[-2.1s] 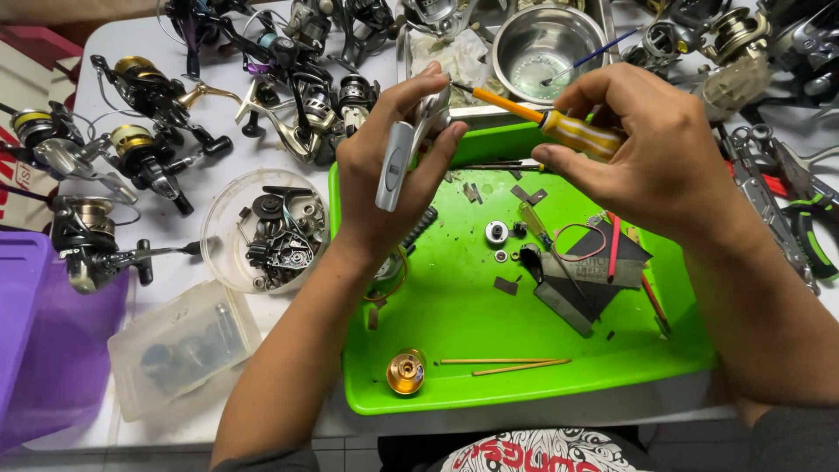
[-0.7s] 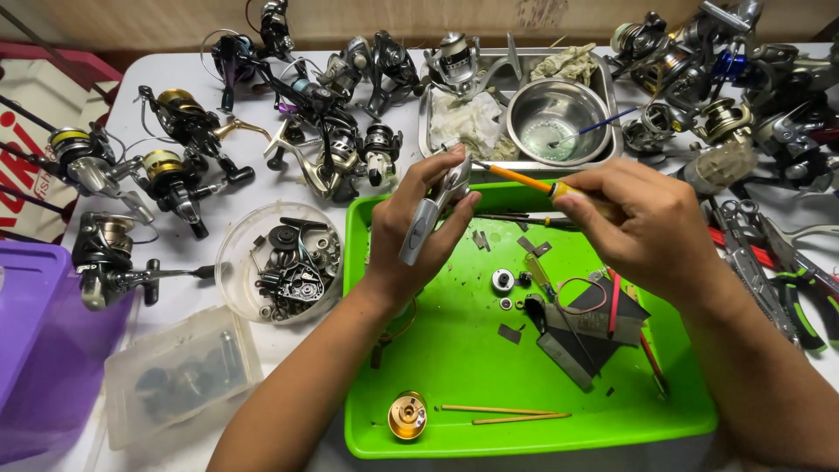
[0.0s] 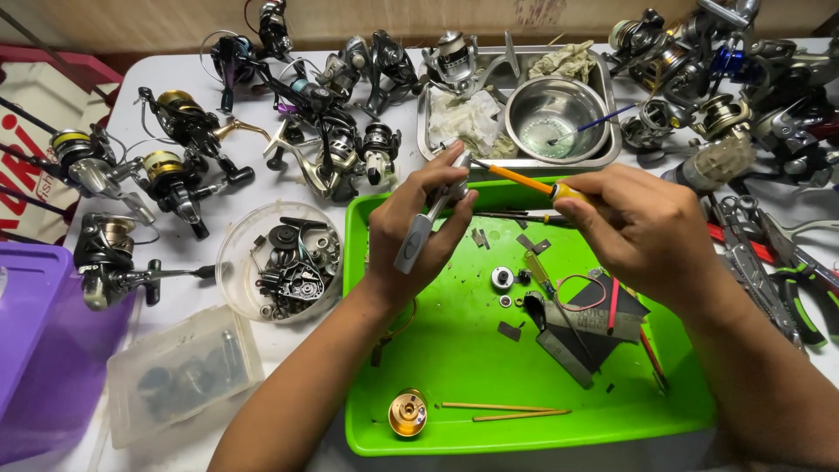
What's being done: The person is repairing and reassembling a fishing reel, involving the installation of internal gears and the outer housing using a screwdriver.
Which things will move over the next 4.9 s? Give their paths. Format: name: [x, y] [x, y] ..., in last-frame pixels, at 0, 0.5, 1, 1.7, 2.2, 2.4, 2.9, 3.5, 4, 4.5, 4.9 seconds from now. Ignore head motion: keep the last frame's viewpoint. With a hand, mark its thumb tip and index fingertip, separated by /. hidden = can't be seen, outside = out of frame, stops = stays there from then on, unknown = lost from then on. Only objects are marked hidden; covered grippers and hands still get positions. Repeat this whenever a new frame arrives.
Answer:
silver fishing reel body: [450, 189] [454, 190] [452, 189] [452, 191] [453, 189] [453, 187] [458, 188] [457, 187] [459, 191] [435, 170] [411, 145]
yellow-handled screwdriver with orange shaft: [558, 193] [558, 201] [558, 199] [556, 201] [554, 201] [557, 195] [560, 202] [553, 204] [552, 208] [563, 202] [495, 346]
left hand: [473, 196]/[462, 174] [475, 199]/[463, 180] [475, 199]/[463, 180] [473, 201]/[464, 183] [471, 199]/[463, 192] [472, 201]/[466, 195] [471, 204]/[471, 200] [468, 204]/[469, 201] [463, 204]/[467, 208] [459, 179]/[433, 152] [434, 160]/[420, 137]
right hand: [560, 205]/[564, 188] [544, 231]/[557, 189] [550, 218]/[568, 195] [549, 231]/[572, 189] [548, 217]/[576, 197] [549, 209]/[568, 190] [545, 217]/[563, 195] [547, 222]/[538, 189] [553, 218]/[539, 194] [570, 212]/[557, 186] [520, 348]/[476, 334]

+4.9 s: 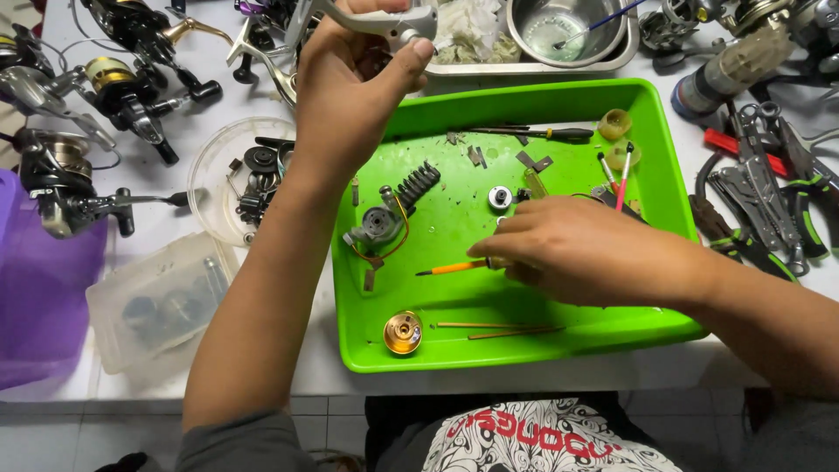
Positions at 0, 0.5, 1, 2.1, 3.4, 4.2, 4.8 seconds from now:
silver fishing reel body: [397, 26] [446, 79] [481, 89] [499, 167] [468, 86] [473, 109] [503, 142]
yellow-handled screwdriver with orange shaft: [493, 262] [469, 303] stops
left hand: [426, 46]/[408, 15] [463, 94]/[436, 31] [487, 96]/[463, 36] [483, 157]/[506, 60] [458, 112]/[404, 41] [474, 139]/[442, 55] [499, 177]/[474, 77]
right hand: [519, 265]/[473, 253] [490, 260]/[474, 241] [537, 141]/[525, 120] [525, 160]/[524, 141] [535, 123]/[508, 100] [499, 124]/[492, 90] [498, 130]/[510, 126]

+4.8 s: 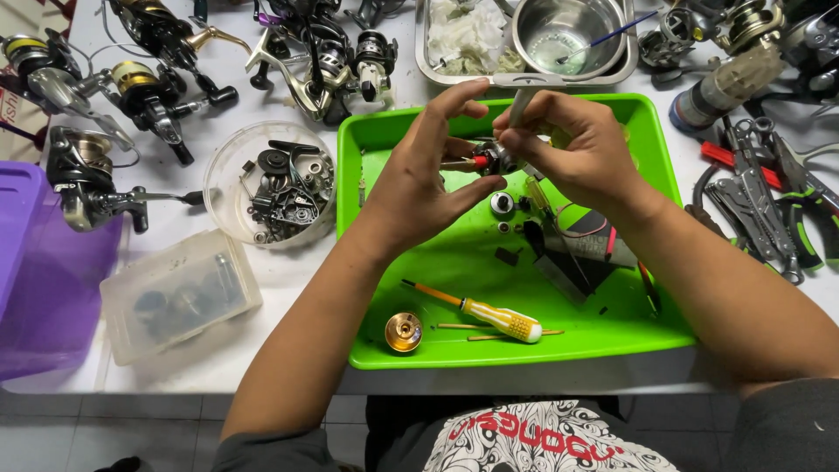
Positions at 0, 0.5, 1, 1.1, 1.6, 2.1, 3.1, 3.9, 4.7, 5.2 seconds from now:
silver fishing reel body: [507, 151] [524, 164] [521, 166] [522, 167] [522, 168] [523, 169] [524, 169] [474, 149] [439, 108] [436, 106]
left hand: [502, 184]/[481, 89] [486, 161]/[477, 161] [487, 163]/[475, 165] [483, 163]/[477, 163] [488, 166]/[473, 166] [485, 167]/[473, 169] [488, 169]/[471, 170] [491, 182]/[484, 110] [450, 126]/[442, 79] [439, 125]/[437, 77]
right hand: [503, 139]/[514, 136] [512, 126]/[512, 134] [508, 130]/[511, 137] [507, 129]/[512, 137] [509, 128]/[513, 138] [508, 129]/[512, 140] [510, 129]/[514, 141] [453, 121]/[469, 115] [573, 143]/[589, 164] [542, 214]/[525, 176]

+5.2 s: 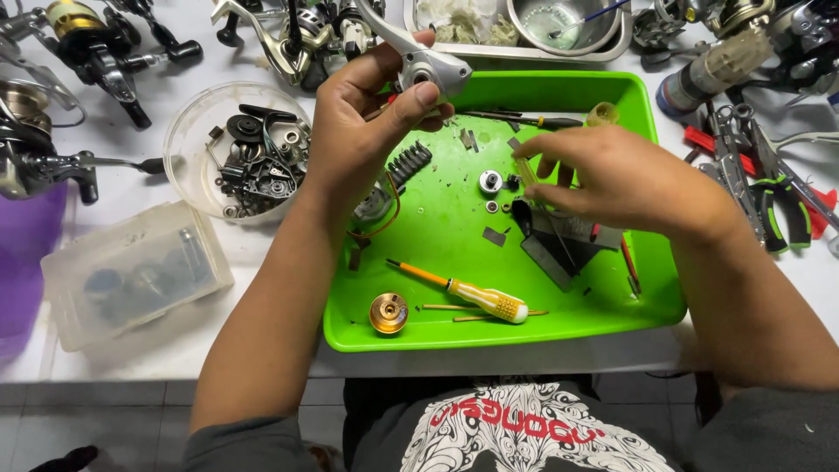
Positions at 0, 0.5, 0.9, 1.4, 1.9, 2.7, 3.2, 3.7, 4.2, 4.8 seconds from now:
silver fishing reel body: [430, 71] [442, 83] [442, 83] [444, 84] [416, 54] [367, 32] [418, 52] [439, 73] [457, 87] [430, 70]
small chrome reel cover: [520, 214] [520, 214] [528, 194] [536, 49] [490, 195] [495, 212] stops
crumpled white tissue: [468, 9] [468, 9] [468, 9] [468, 9] [468, 9] outside outside [459, 67] [467, 76] [434, 15]
left hand: [434, 92]/[431, 39] [444, 108]/[442, 49] [445, 102]/[444, 51] [449, 107]/[448, 54] [423, 81]/[408, 23] [376, 54]/[359, 10] [428, 86]/[408, 17] [456, 109]/[451, 44] [476, 132]/[469, 56] [457, 84]/[445, 39]
right hand: [533, 194]/[517, 154] [519, 220]/[521, 196] [526, 204]/[525, 194] [553, 61]/outside [503, 209]/[502, 191] outside outside [467, 81]/[454, 69] [487, 96]/[480, 72] [456, 88]/[434, 73]

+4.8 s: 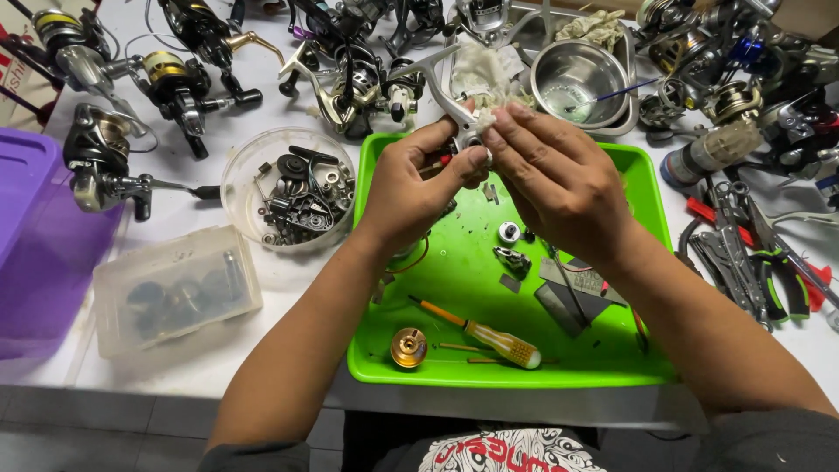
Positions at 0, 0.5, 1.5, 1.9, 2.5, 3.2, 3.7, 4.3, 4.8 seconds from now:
silver fishing reel body: [472, 135] [473, 134] [478, 129] [492, 148] [490, 156] [493, 158] [495, 161] [476, 128] [479, 134]
crumpled white tissue: [482, 94] [487, 95] [544, 129] [543, 146] [538, 158] [547, 154] [546, 152] [540, 157] [547, 169]
left hand: [495, 148]/[486, 110] [489, 146]/[482, 109] [479, 151]/[472, 98] [497, 173]/[498, 113] [496, 181]/[498, 121] [501, 184]/[500, 115] [500, 189]/[507, 127] [475, 146]/[465, 94] [474, 149]/[475, 104]
right hand: [494, 152]/[479, 139] [501, 158]/[482, 158] [526, 136]/[521, 109] [507, 164]/[510, 135] [508, 173]/[502, 137] [502, 178]/[497, 156] [509, 172]/[510, 163] [506, 156]/[508, 134] [507, 165]/[513, 113]

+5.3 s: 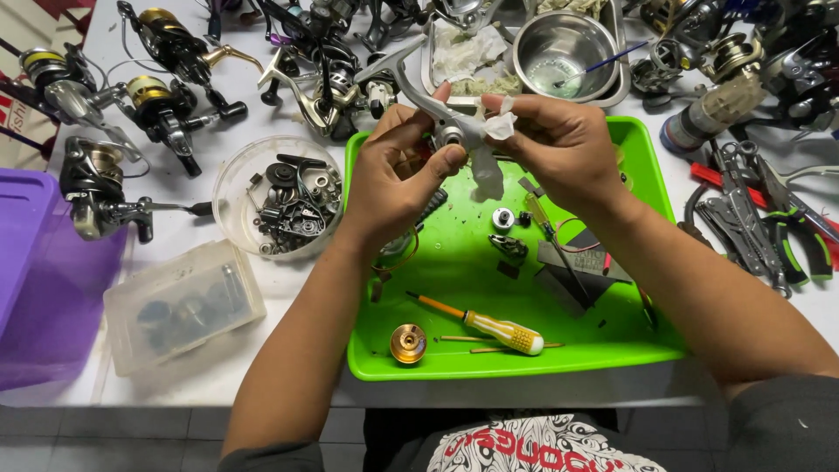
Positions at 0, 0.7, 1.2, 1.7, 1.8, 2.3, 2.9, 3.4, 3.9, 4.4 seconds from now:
silver fishing reel body: [455, 131] [461, 147] [409, 98] [416, 102] [418, 103] [424, 116] [439, 125] [454, 136] [459, 141] [467, 149]
small chrome reel cover: [509, 248] [509, 248] [509, 248] [509, 248] [509, 248] [505, 247] [531, 116] [492, 135] [481, 144] [484, 146]
crumpled white tissue: [492, 142] [490, 160] [473, 115] [460, 79] stops
left hand: [460, 153]/[446, 91] [472, 169]/[464, 130] [411, 118]/[390, 67] [417, 120]/[396, 69] [418, 122]/[399, 72] [426, 131]/[410, 82] [442, 143]/[433, 94] [454, 150]/[445, 99] [466, 158]/[461, 111] [477, 171]/[468, 104]
right hand: [493, 138]/[490, 101] [486, 150]/[477, 141] unknown

